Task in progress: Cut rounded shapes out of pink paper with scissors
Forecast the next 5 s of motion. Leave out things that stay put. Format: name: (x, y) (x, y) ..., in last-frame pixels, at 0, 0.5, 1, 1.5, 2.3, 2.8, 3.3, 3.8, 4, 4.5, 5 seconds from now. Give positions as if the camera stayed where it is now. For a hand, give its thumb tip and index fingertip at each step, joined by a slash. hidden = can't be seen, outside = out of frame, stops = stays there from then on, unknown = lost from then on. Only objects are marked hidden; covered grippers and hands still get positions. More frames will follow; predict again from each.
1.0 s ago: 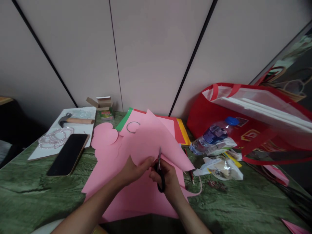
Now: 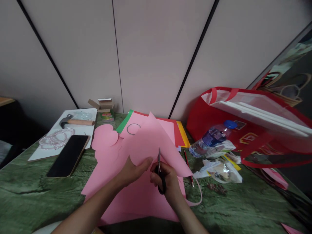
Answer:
pink paper piece: (154, 143) (155, 144) (165, 144) stops
left hand: (150, 157)/(151, 158) (153, 159)/(153, 169) (155, 161)/(156, 164) (155, 159)/(156, 162) (156, 159)/(157, 168) (156, 160)/(159, 172) (156, 161)/(160, 171) (155, 161)/(157, 164) (155, 162)/(157, 160) (154, 161)/(156, 157) (155, 162)/(157, 156)

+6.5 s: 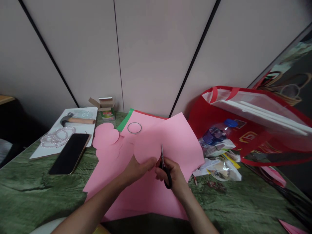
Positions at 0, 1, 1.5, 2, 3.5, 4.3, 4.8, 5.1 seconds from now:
pink paper piece: (166, 142) (165, 143) (168, 146) (168, 147) (164, 147) stops
left hand: (155, 161)/(155, 167) (154, 154)/(150, 163) (157, 158)/(159, 153) (157, 158)/(159, 158) (154, 155)/(153, 154) (154, 154)/(150, 161) (156, 157)/(156, 154) (157, 158)/(157, 153)

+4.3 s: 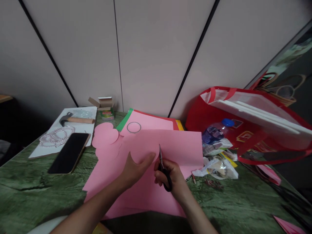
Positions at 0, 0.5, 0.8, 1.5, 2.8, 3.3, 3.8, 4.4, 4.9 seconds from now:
black-handled scissors: (162, 168) (164, 168) (165, 169) (165, 168) (166, 168) (170, 171) stops
pink paper piece: (162, 148) (162, 148) (162, 148) (161, 148) (156, 148) (156, 152) (156, 152) (155, 151) (153, 149)
left hand: (153, 153)/(149, 160) (155, 155)/(155, 153) (156, 156)/(156, 151) (157, 157)/(157, 154) (154, 154)/(152, 160) (160, 161)/(158, 153) (160, 162)/(160, 155) (158, 162)/(159, 153) (155, 159)/(156, 156)
right hand: (152, 172)/(156, 172) (153, 171)/(158, 171) (153, 171)/(158, 171) (154, 171)/(159, 171) (155, 170)/(159, 172) (158, 175)/(165, 172) (158, 177)/(165, 171) (158, 177)/(164, 172) (158, 174)/(163, 172)

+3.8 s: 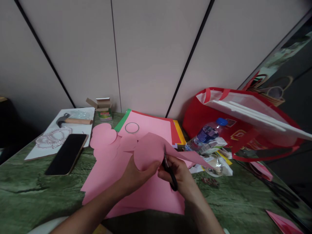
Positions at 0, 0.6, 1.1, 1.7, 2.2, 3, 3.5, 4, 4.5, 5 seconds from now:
pink paper piece: (154, 151) (152, 150) (151, 148) (150, 148) (152, 151) (152, 151) (151, 151) (150, 149) (150, 147) (148, 146)
left hand: (157, 160)/(157, 154) (156, 160)/(156, 152) (153, 157)/(154, 155) (154, 156)/(151, 162) (157, 161)/(153, 152) (156, 161)/(153, 151) (155, 160)/(153, 153) (152, 158)/(154, 155) (151, 151)/(149, 165) (154, 154)/(148, 169)

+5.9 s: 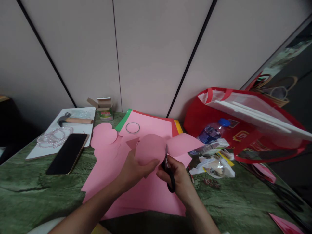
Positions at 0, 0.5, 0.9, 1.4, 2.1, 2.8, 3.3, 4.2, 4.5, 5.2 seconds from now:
pink paper piece: (153, 150) (152, 149) (151, 148) (150, 146) (147, 146) (150, 148) (149, 148) (148, 145) (148, 145) (150, 147)
left hand: (158, 160)/(153, 162) (157, 160)/(152, 164) (155, 158)/(149, 167) (153, 153)/(148, 162) (153, 155)/(150, 168) (157, 159)/(152, 168) (156, 159)/(152, 167) (152, 153)/(147, 165) (151, 149)/(148, 169) (157, 157)/(149, 171)

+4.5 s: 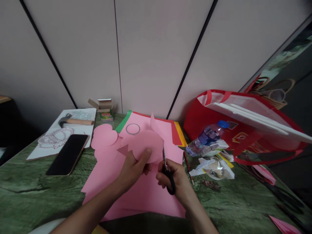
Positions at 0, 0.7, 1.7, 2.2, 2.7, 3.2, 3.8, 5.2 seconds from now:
black-handled scissors: (166, 170) (167, 170) (177, 162) (176, 165) (174, 166) (178, 163) (170, 167) (175, 165)
pink paper piece: (148, 146) (150, 149) (155, 151) (158, 151) (156, 152) (156, 151) (154, 150) (153, 150)
left hand: (151, 150)/(148, 170) (157, 158)/(149, 172) (158, 161)/(154, 167) (154, 153)/(142, 162) (154, 153)/(149, 164) (158, 155)/(158, 167) (155, 154)/(152, 171) (154, 155)/(148, 171)
right hand: (153, 174)/(159, 173) (153, 177)/(159, 170) (166, 161)/(168, 163) (161, 163)/(164, 160) (161, 163)/(163, 160) (166, 160)/(168, 159) (158, 169)/(161, 166) (162, 165)/(166, 165)

